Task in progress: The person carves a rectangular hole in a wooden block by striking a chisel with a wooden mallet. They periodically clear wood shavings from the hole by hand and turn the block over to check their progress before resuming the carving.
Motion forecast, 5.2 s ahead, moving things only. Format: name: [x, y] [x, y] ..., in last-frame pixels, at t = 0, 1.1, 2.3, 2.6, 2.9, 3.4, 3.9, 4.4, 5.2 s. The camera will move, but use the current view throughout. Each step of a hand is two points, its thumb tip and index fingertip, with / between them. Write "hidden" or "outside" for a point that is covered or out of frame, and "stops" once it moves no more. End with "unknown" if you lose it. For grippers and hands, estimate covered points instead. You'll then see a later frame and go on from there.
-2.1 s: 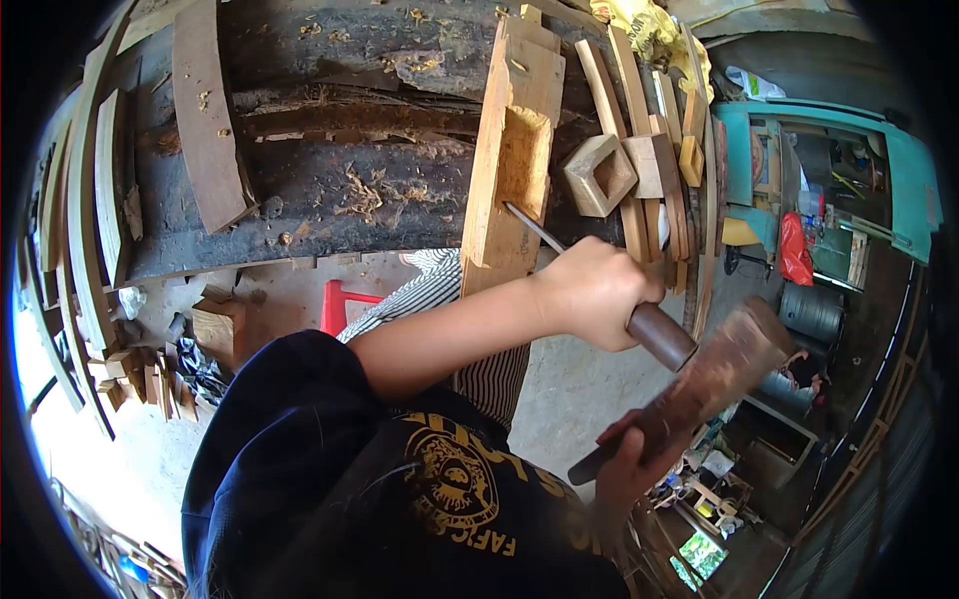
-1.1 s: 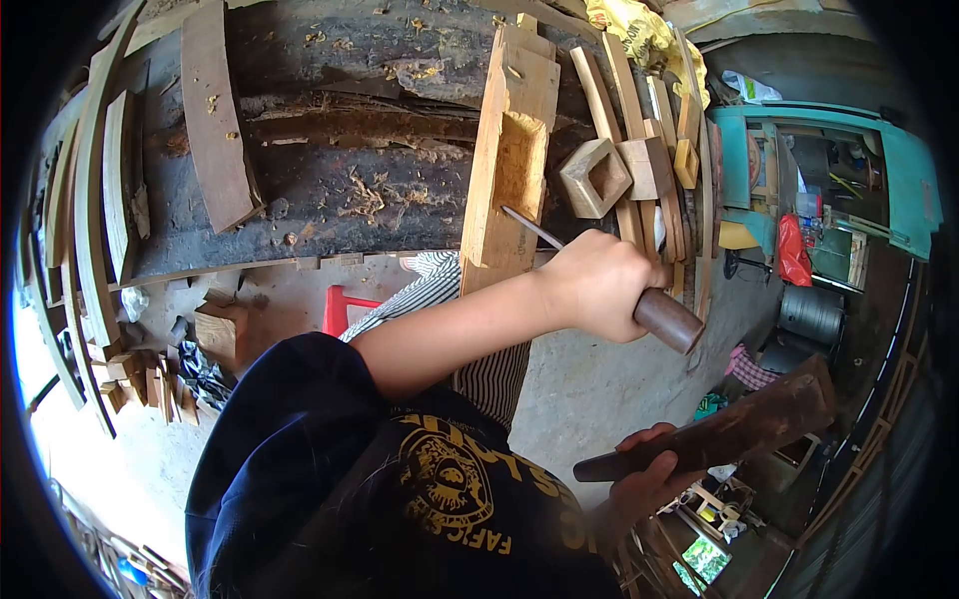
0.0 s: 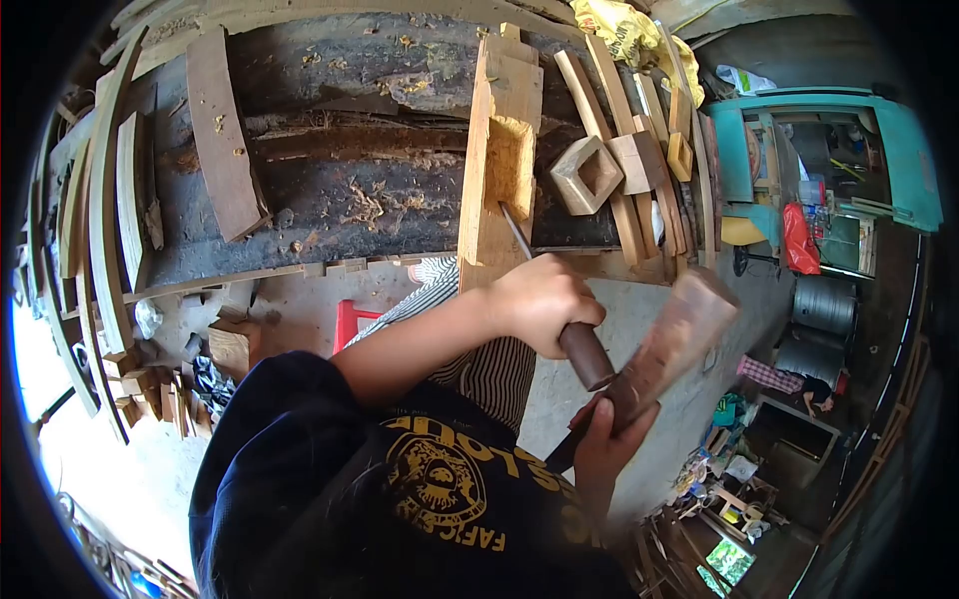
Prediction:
chisel with dark wooden handle: [556, 307] [610, 235] [590, 278] [600, 265] [596, 272] [580, 294] [569, 297] [558, 294] [607, 270]
club-shaped wooden mallet: [650, 367] [780, 457] [772, 442] [780, 429] [716, 342] [682, 352] [664, 359] [657, 373] [764, 402]
left hand: [568, 342]/[579, 323] [636, 263]/[633, 246] [612, 312]/[612, 290] [625, 295]/[622, 276] [620, 301]/[616, 282] [598, 327]/[594, 308] [594, 331]/[589, 310] [574, 331]/[575, 311] [633, 301]/[633, 276]
right hand: [604, 401]/[623, 386] [728, 491]/[723, 427] [737, 474]/[743, 422] [744, 465]/[757, 408] [661, 393]/[667, 375] [630, 415]/[654, 389] [608, 424]/[640, 402] [604, 429]/[635, 404] [723, 430]/[759, 395]

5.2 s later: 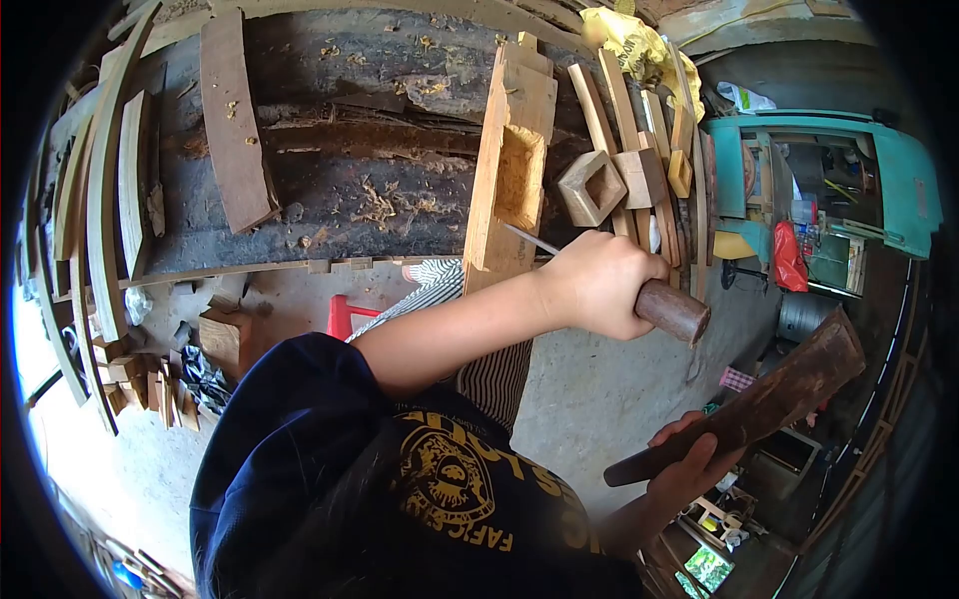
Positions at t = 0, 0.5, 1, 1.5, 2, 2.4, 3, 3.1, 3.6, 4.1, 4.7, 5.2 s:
chisel with dark wooden handle: [614, 285] [609, 268] [614, 262] [611, 265] [604, 276] [590, 285] [576, 292] [574, 296] [553, 307] [593, 291] [597, 276] [573, 300]
club-shaped wooden mallet: [752, 412] [757, 402] [782, 425] [793, 443] [776, 443] [767, 479] [696, 386] [660, 354] [634, 360] [730, 418] [681, 350] [673, 379]
left hand: [638, 314]/[638, 291] [638, 298]/[636, 277] [643, 289]/[637, 273] [642, 294]/[634, 278] [630, 311]/[622, 293] [611, 321]/[605, 299] [594, 332]/[591, 305] [595, 335]/[591, 310] [563, 346]/[566, 325] [617, 334]/[618, 308] [619, 311]/[614, 289] [589, 335]/[591, 312]
right hand: [715, 435]/[747, 405] [721, 428]/[751, 397] [753, 452]/[771, 409] [768, 472]/[767, 417] [723, 451]/[714, 406] [672, 481]/[677, 439] [643, 413]/[653, 399] [627, 400]/[648, 379] [586, 406]/[613, 385] [681, 446]/[724, 409] [637, 391]/[661, 370] [626, 412]/[650, 394]

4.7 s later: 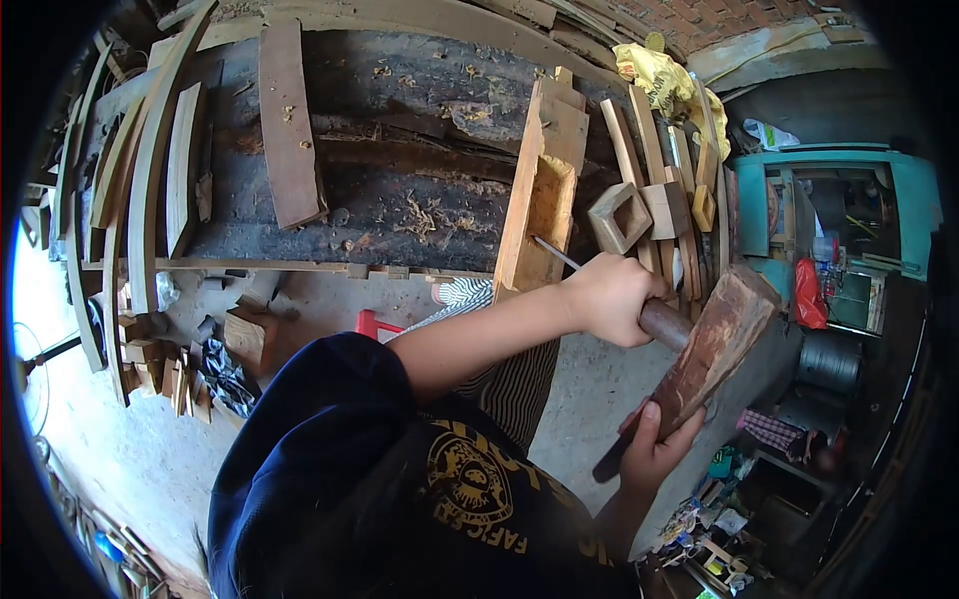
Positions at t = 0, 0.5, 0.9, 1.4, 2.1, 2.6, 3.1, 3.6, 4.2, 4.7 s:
chisel with dark wooden handle: [620, 295] [598, 318] [612, 319] [632, 291] [614, 317] [596, 326] [587, 333] [578, 385] [545, 197] [638, 313]
club-shaped wooden mallet: [697, 367] [688, 395] [750, 463] [719, 378] [756, 473] [726, 448] [647, 400] [650, 404] stops
left hand: [640, 328]/[636, 308] [611, 352]/[614, 330] [625, 354]/[633, 331] [653, 321]/[648, 298] [631, 350]/[629, 329] [605, 361]/[613, 339] [588, 360]/[608, 343] [587, 407]/[608, 397] [539, 237]/[538, 197] [654, 337]/[683, 331]
right hand: [654, 405]/[678, 387] [643, 426]/[667, 410] [711, 487]/[726, 445] [678, 402]/[679, 390] [705, 488]/[699, 450] [671, 456]/[693, 438] [611, 430]/[625, 425] [618, 428]/[625, 418] [633, 422]/[628, 419] [648, 414]/[643, 410]

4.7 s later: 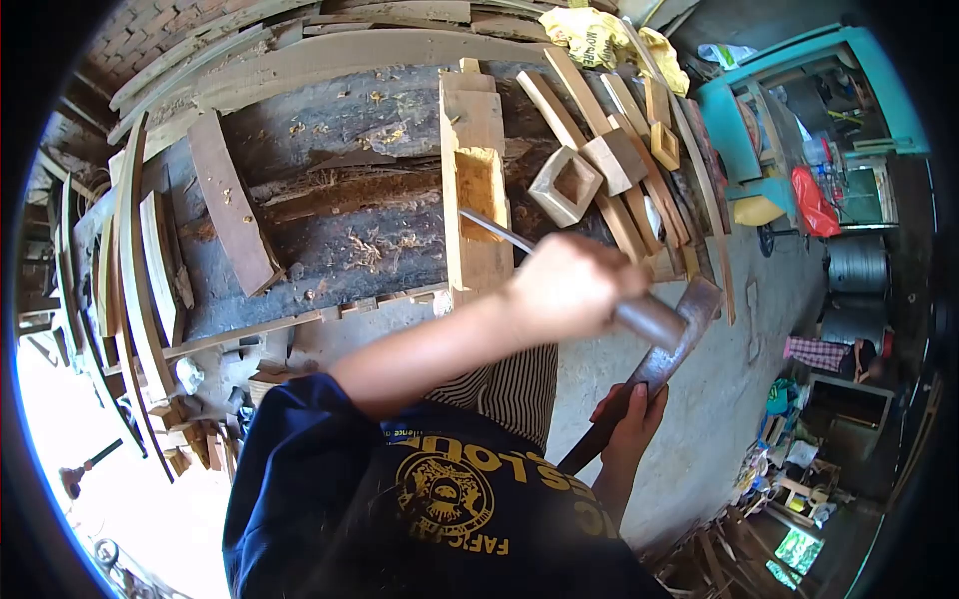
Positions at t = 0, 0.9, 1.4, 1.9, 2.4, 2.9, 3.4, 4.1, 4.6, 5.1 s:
chisel with dark wooden handle: [581, 282] [604, 279] [612, 278] [610, 279] [612, 265] [610, 263] [607, 262] [605, 273] [600, 292] [593, 301]
club-shaped wooden mallet: [650, 374] [658, 374] [661, 374] [660, 370] [742, 403] [750, 367] [755, 357] [770, 442] [733, 453] [673, 411]
left hand: [611, 302]/[638, 288] [648, 305]/[652, 276] [646, 301]/[659, 278] [641, 303]/[653, 279] [652, 279]/[652, 256] [646, 275]/[650, 252] [654, 271]/[649, 250] [635, 293]/[646, 272] [632, 316]/[638, 298] [626, 329]/[631, 314]
right hand: [643, 383]/[639, 380] [651, 380]/[651, 373] [654, 383]/[653, 375] [651, 379]/[652, 372] [738, 427]/[718, 400] [726, 407]/[731, 373] [716, 396]/[735, 368] [768, 452]/[733, 412] [705, 453]/[682, 419] [623, 432]/[638, 414]

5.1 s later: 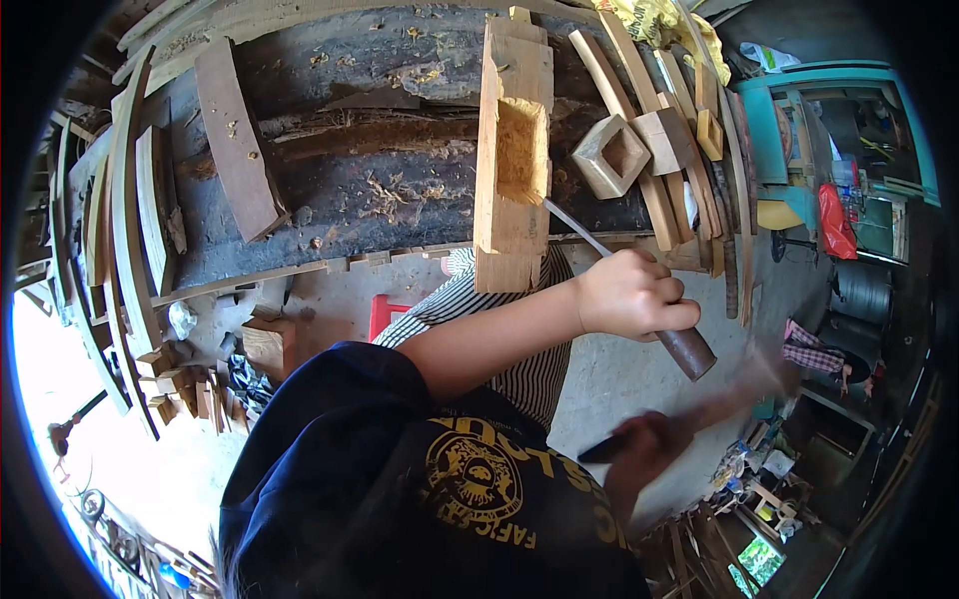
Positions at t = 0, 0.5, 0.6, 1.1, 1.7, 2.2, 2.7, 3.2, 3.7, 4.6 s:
chisel with dark wooden handle: [637, 288] [626, 300] [625, 297] [583, 314] [645, 279] [649, 263] [649, 259] [646, 264] stops
club-shaped wooden mallet: [698, 415] [680, 410] [689, 419] [686, 429] [700, 426] [702, 422] [726, 368] [741, 386] [767, 452] [753, 456]
left hand: [666, 323]/[677, 309] [649, 331]/[659, 318] [649, 332]/[658, 321] [602, 359]/[611, 356] [673, 307]/[682, 282] [682, 290]/[689, 268] [689, 280]/[689, 261] [686, 288]/[684, 269] [680, 291]/[679, 273] [677, 288]/[675, 271]
right hand: [648, 430]/[660, 411] [637, 431]/[672, 415] [641, 439]/[678, 422] [643, 447]/[677, 429] [664, 443]/[695, 423] [667, 440]/[699, 418] [695, 385]/[711, 372] [700, 401]/[725, 388] [736, 452]/[751, 431] [733, 450]/[720, 421]

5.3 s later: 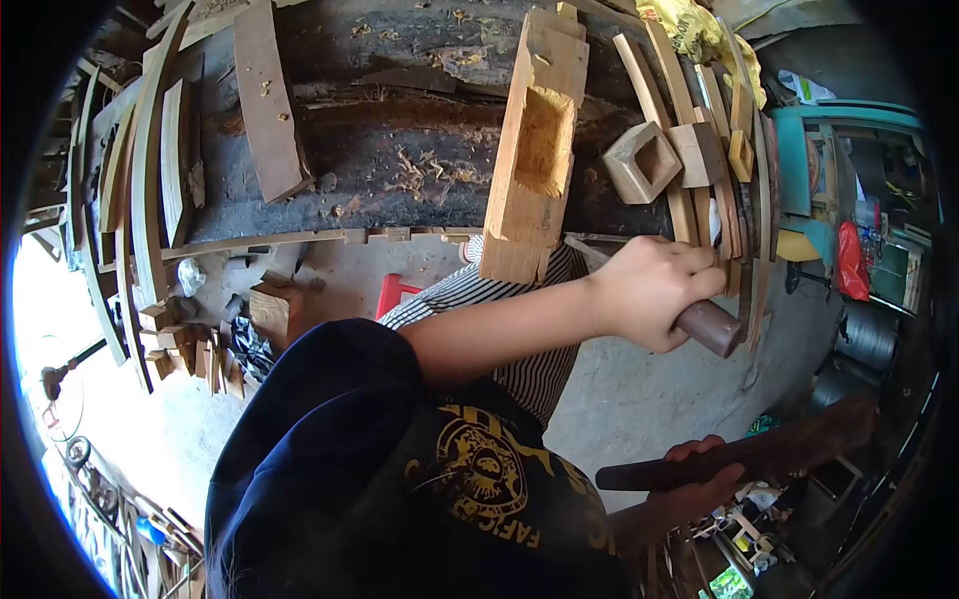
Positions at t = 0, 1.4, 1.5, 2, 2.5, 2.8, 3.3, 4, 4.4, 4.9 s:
chisel with dark wooden handle: [656, 292] [615, 321] [611, 321] [610, 322] [626, 310] [639, 300] [623, 269] [660, 261] [654, 258] [622, 267]
club-shaped wooden mallet: [749, 455] [692, 522] [667, 461] [668, 504] [684, 410] [689, 402] [733, 442] [767, 491] [750, 481] [714, 393]
left hand: [686, 323]/[704, 293] [628, 380]/[650, 359] [622, 383]/[644, 365] [621, 382]/[631, 364] [643, 363]/[653, 344] [658, 354]/[665, 334] [645, 322]/[654, 300] [695, 310]/[696, 288] [687, 310]/[686, 288] [653, 319]/[653, 299]
right hand: [748, 472]/[740, 438] [663, 439]/[663, 420] [594, 460]/[592, 445] [587, 453]/[598, 447] [636, 438]/[648, 425] [645, 438]/[661, 416] [674, 466]/[701, 439] [740, 507]/[751, 442] [709, 484]/[694, 439] [666, 427]/[681, 405]

